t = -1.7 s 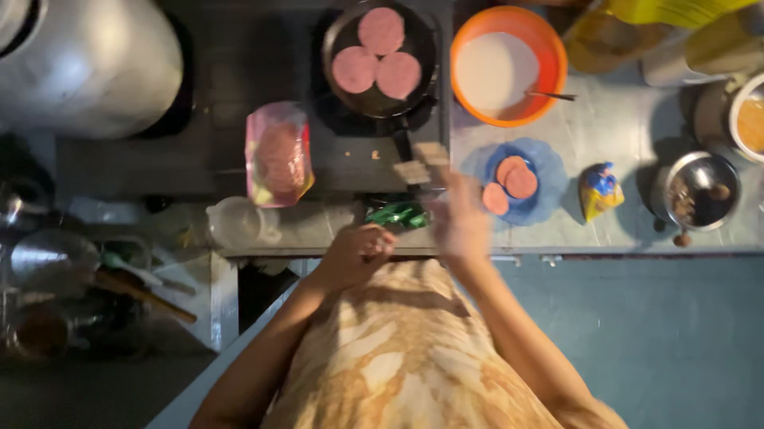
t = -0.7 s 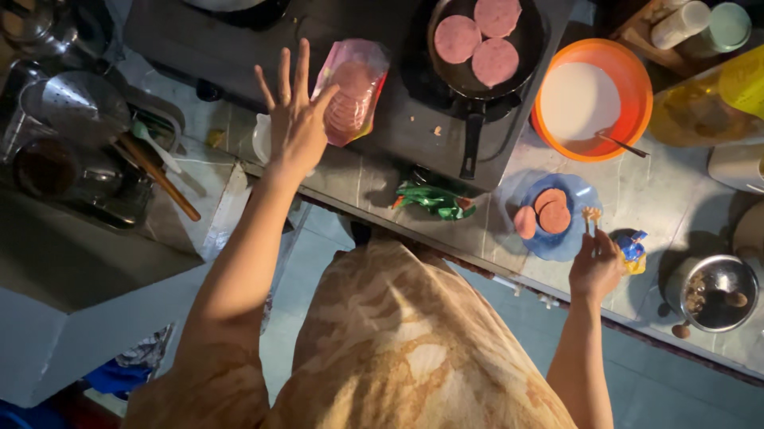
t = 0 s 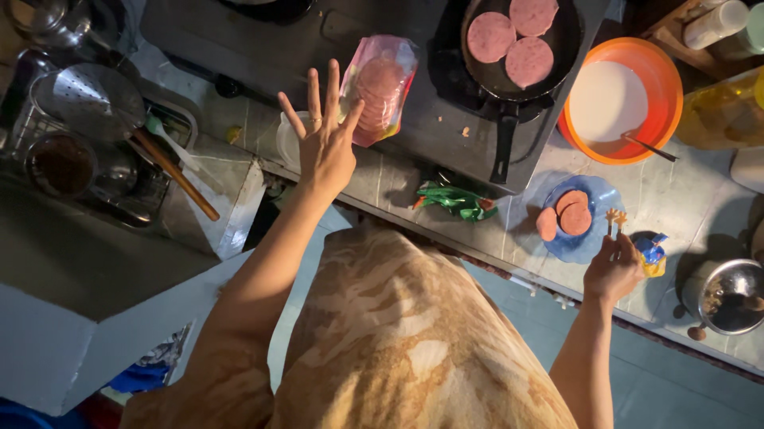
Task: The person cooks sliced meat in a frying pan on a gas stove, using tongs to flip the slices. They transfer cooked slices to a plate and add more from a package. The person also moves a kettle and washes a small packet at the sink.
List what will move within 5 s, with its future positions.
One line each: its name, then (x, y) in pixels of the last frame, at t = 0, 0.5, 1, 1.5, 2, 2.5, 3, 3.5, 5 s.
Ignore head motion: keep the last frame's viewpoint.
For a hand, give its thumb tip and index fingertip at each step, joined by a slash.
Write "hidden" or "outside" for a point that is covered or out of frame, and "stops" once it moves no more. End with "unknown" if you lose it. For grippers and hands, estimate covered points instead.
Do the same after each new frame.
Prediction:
small tongs with hand-shaped tips: (615, 232) (617, 229) (612, 232) (613, 237) (588, 234) (613, 240) (598, 236) (582, 241) (588, 239)
round cooked meat slice: (575, 219) (575, 219) (575, 219) (575, 219) (575, 219) (585, 214) (570, 206) (568, 205) (555, 211)
round cooked meat slice: (569, 203) (569, 203) (569, 203) (569, 203) (569, 203) (569, 203) hidden hidden (554, 228)
left hand: (340, 129)/(369, 101) (335, 154)/(366, 115) (338, 168)/(364, 124) (348, 182)/(357, 137) (399, 196)/(424, 187) (528, 240)/(534, 240) (566, 219)/(581, 194) (571, 211)/(575, 205) (566, 213)/(551, 209)
right hand: (610, 241)/(620, 236) (611, 240)/(622, 236) (608, 241)/(619, 239) (606, 245)/(617, 238) (570, 249)/(590, 237) (609, 249)/(614, 243) (593, 245)/(597, 239) (579, 242)/(576, 240) (582, 240)/(591, 235)

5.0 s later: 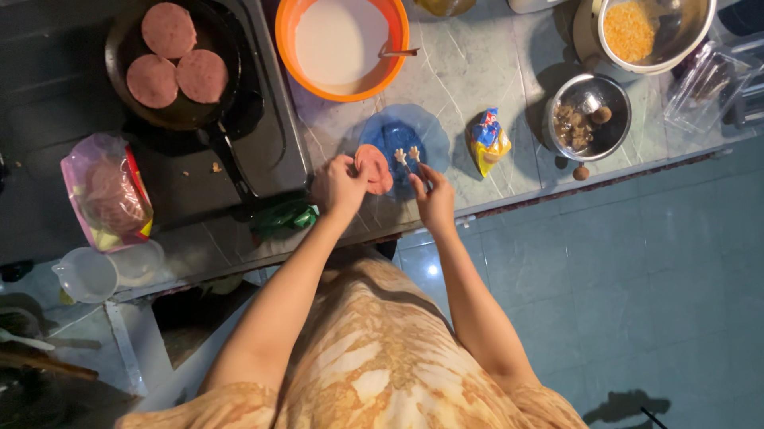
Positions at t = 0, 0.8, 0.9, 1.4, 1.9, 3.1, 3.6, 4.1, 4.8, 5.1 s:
small tongs with hand-shaped tips: (413, 168) (309, 121) (254, 97) (214, 64) (325, 128) (489, 255) (763, 350) outside outside outside
green seasoning packet: (283, 218) (283, 218) (283, 218) (283, 218) (283, 218) (426, 233) (697, 296) outside outside outside
black frying pan: (174, 64) (174, 64) (174, 64) (173, 66) (140, 79) (165, 93) hidden hidden hidden hidden
left hand: (367, 164)/(356, 168) (170, 233)/(185, 229) (170, 228)/(187, 224) (245, 167)/(264, 163) (215, 174)/(231, 171) (412, 251)/(420, 243) (704, 296)/(714, 294) outside outside outside
right hand: (410, 172)/(419, 160) (314, 138)/(312, 115) (270, 112)/(259, 90) (231, 91)/(222, 59) (325, 148)/(337, 126) (478, 262)/(460, 250) (736, 343)/(737, 343) outside outside outside

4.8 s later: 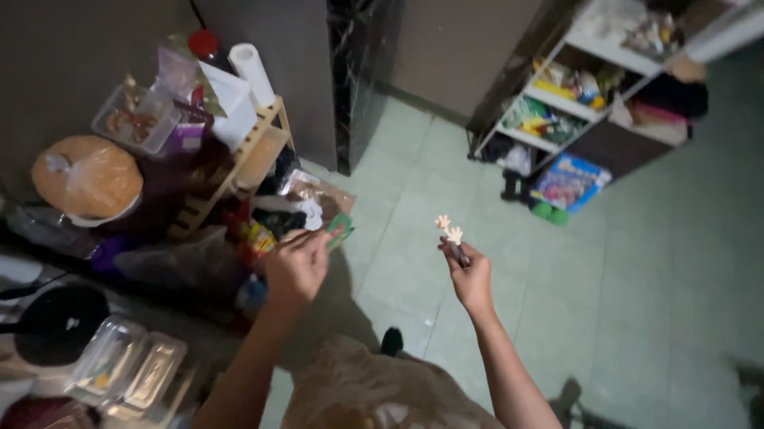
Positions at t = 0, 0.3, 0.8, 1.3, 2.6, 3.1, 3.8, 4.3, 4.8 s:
small tongs with hand-shaped tips: (454, 243) (418, 137) (338, 0) (300, 186) outside outside hidden hidden hidden
green seasoning packet: (338, 229) (309, 172) (295, 47) (347, 223) outside outside hidden hidden hidden
left hand: (321, 241)/(326, 233) (286, 174)/(283, 175) (283, 87)/(286, 87) (343, 253)/(330, 247) outside outside unknown
right hand: (447, 246)/(444, 238) (423, 146)/(418, 138) (327, 39)/(317, 42) (311, 218)/(304, 223) outside outside unknown

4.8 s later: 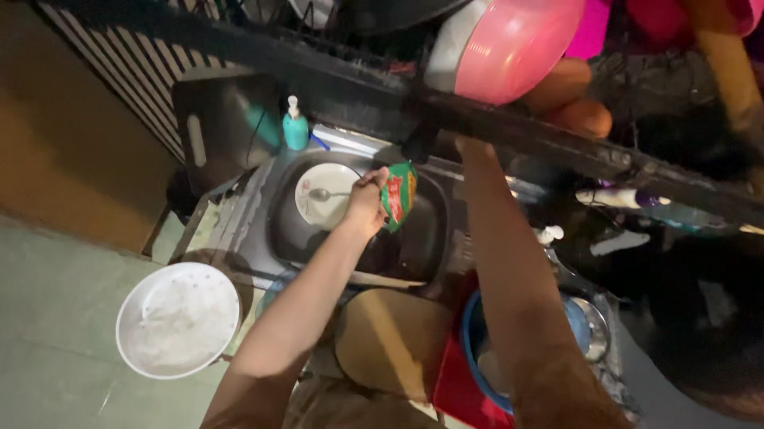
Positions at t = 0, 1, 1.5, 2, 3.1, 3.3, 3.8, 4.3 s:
green seasoning packet: (398, 195) (393, 188) (388, 208) (396, 205) (407, 207) (408, 208) (450, 209) (458, 217)
left hand: (385, 167)/(384, 176) (367, 174)/(377, 174) (388, 196)/(381, 193) (398, 182)/(401, 182) (409, 192)/(408, 184) (409, 186)/(407, 191) (407, 163)/(407, 170) (403, 188)/(403, 186)
right hand: (458, 94)/(464, 87) (393, 211)/(385, 182) (410, 198)/(412, 179) (398, 202)/(399, 198) (397, 210)/(406, 196) (411, 195)/(412, 187) (459, 197)/(459, 197) (478, 209)/(478, 208)

